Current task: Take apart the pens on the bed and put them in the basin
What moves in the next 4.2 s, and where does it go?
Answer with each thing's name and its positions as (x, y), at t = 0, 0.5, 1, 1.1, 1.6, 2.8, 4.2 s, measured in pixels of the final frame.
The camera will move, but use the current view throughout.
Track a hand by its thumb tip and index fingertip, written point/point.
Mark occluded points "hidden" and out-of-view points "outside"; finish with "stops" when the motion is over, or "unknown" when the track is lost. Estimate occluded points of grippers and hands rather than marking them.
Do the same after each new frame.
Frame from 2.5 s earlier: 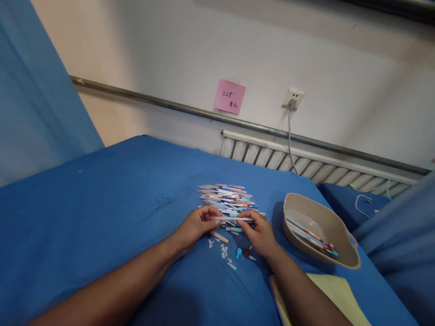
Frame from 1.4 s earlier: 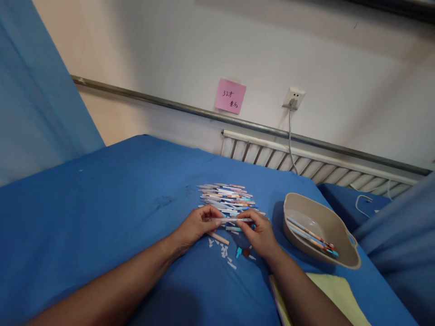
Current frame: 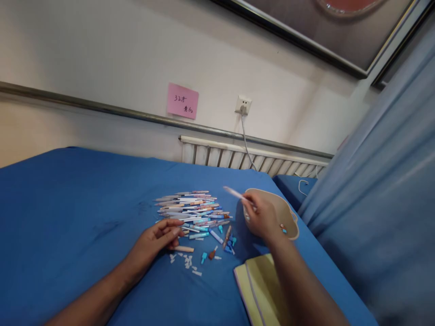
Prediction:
peach pen barrel: (183, 249) (183, 249) (183, 249) (183, 249) (183, 249) (183, 249) (175, 240)
thin white pen refill: hidden hidden hidden hidden (190, 234) (189, 236) (208, 220)
left hand: (181, 229)/(183, 224) (179, 229)/(180, 225) (175, 227)/(175, 223) (172, 226)/(172, 223) (170, 226)/(170, 224) (166, 251)/(168, 252) (180, 242)/(181, 242)

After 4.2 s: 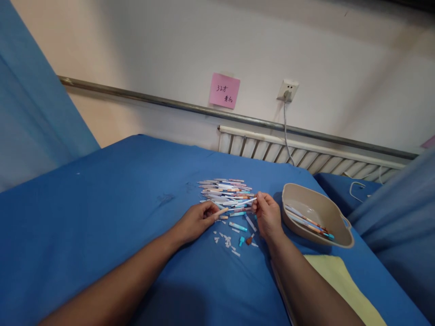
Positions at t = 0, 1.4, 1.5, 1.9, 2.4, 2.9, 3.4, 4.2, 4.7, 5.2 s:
peach pen barrel: (217, 214) (218, 228) (214, 233) stops
thin white pen refill: (246, 202) (245, 208) (249, 205) (245, 207) (241, 209) (239, 208) (239, 208) (232, 210) (234, 208) (238, 206)
left hand: (221, 216)/(221, 217) (221, 231)/(220, 231) (217, 228)/(216, 230) (207, 219)/(209, 221) (207, 222)/(211, 223) (211, 219)/(211, 222) (219, 219)/(217, 221) (222, 219)/(217, 217) (219, 207)/(218, 212) (219, 237)/(218, 234)
right hand: (260, 193)/(257, 200) (257, 196)/(254, 206) (262, 194)/(260, 203) (257, 195)/(255, 204) (254, 197)/(251, 206) (251, 198)/(248, 205) (252, 197)/(249, 204) (243, 202)/(241, 207) (245, 201)/(242, 206) (249, 199)/(246, 203)

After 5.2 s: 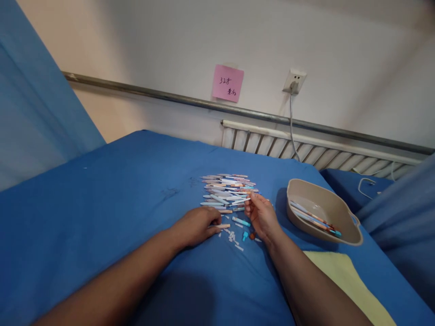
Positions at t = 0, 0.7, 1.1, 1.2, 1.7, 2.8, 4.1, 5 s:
peach pen barrel: (219, 226) (218, 210) (219, 211) (219, 211) (223, 216) stops
thin white pen refill: (241, 201) (244, 200) (242, 200) (242, 200) (238, 207) (236, 203) (232, 202) (233, 200)
left hand: (221, 231)/(221, 228) (223, 209)/(219, 213) (222, 211)/(218, 214) (222, 212)/(218, 214) (228, 218)/(226, 218) (228, 214)/(229, 217) (228, 210)/(228, 212) (227, 210)/(227, 212)
right hand: (252, 193)/(249, 198) (257, 192)/(253, 196) (255, 192)/(252, 198) (254, 192)/(251, 199) (245, 197)/(242, 204) (257, 192)/(245, 195) (252, 211)/(251, 211) (244, 222)/(241, 216)

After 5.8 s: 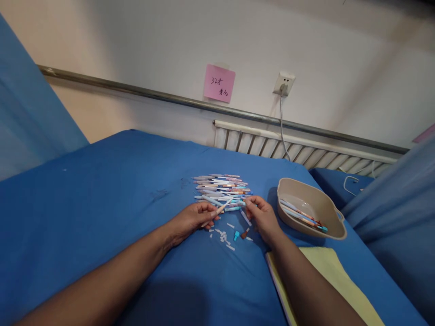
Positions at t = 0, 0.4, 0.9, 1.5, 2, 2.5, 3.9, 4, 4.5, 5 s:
peach pen barrel: (213, 216) (217, 218) (217, 218) (219, 219) (219, 216) (218, 217) (214, 210) (213, 211) (212, 209) (206, 203)
light blue and teal upper pen section: (238, 204) (237, 209) (238, 213) (237, 216) (237, 215) (237, 215) (230, 203) (229, 203) (226, 199) (219, 189)
cluster of small white pen parts: (223, 237) (223, 237) (223, 237) (223, 237) (223, 237) (223, 237) (223, 237) (223, 237) (216, 230) (215, 223)
left hand: (219, 213)/(219, 215) (222, 217)/(222, 218) (222, 218)/(221, 222) (224, 221)/(222, 220) (222, 214)/(221, 210) (222, 215)/(219, 219) (220, 211)/(218, 212) (220, 211)/(217, 211) (217, 207)/(215, 208) (210, 201)/(209, 202)
right hand: (246, 201)/(245, 205) (245, 204)/(244, 208) (237, 213)/(237, 213) (233, 219)/(230, 216) (234, 217)/(231, 215) (234, 218)/(231, 215) (238, 217)/(240, 211) (241, 216)/(243, 216) (226, 234)/(220, 234) (220, 242)/(211, 237)

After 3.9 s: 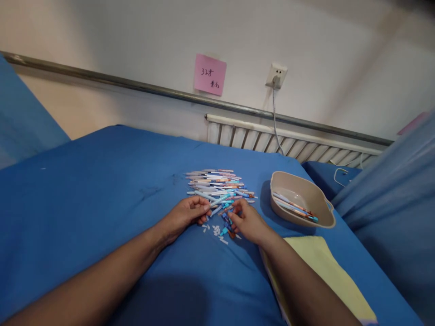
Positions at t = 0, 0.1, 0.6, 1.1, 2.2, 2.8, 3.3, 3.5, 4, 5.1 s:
peach pen barrel: (206, 206) (205, 207) (203, 205) (198, 199) (192, 205) (191, 208) (189, 211) (189, 212) (188, 211) (189, 215)
light blue and teal upper pen section: (222, 198) (221, 198) (218, 194) (211, 185) (208, 189) (201, 187) (200, 189) (201, 190) (199, 190) (206, 196)
cluster of small white pen parts: (217, 231) (217, 231) (209, 226) (207, 219) stops
left hand: (212, 207)/(210, 208) (212, 207)/(210, 207) (209, 203)/(207, 204) (201, 197)/(201, 199) (200, 200)/(202, 196) (196, 200)/(198, 197) (198, 202)/(204, 200) (198, 199)/(205, 202) (195, 194)/(205, 200) (202, 203)/(202, 206)
right hand: (231, 212)/(233, 206) (233, 211)/(236, 211) (218, 230)/(213, 230) (212, 237)/(202, 234) (250, 200)/(248, 203) (251, 201)/(248, 199) (247, 203)/(246, 202) (245, 205)/(246, 205) (246, 201)/(246, 203) (222, 212)/(221, 202)

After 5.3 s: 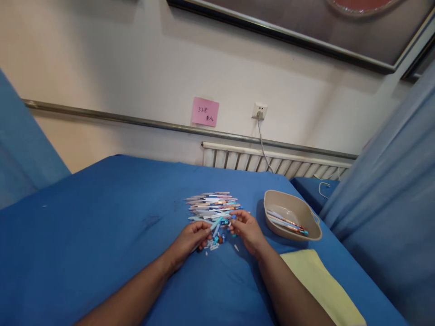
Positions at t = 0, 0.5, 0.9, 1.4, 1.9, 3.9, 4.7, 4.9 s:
peach pen barrel: (205, 236) (210, 238) (210, 238) (210, 240) (211, 240) (287, 215) stops
light blue and teal upper pen section: (216, 225) (223, 226) (221, 228) (222, 229) (224, 231) (298, 218) (300, 224) (300, 224)
dark blue pen topper: (233, 217) (235, 215) (232, 217) (231, 221) (232, 226) (309, 219) (311, 227) (311, 227)
left hand: (214, 230)/(212, 234) (218, 234)/(217, 237) (217, 234)/(216, 239) (218, 236)/(216, 241) (219, 238)/(218, 241) (285, 215)/(285, 214) (245, 201)/(245, 200) (195, 220)/(193, 218)
right hand: (230, 221)/(230, 216) (232, 218)/(233, 213) (228, 221)/(230, 216) (231, 218)/(230, 221) (231, 218)/(235, 228) unknown

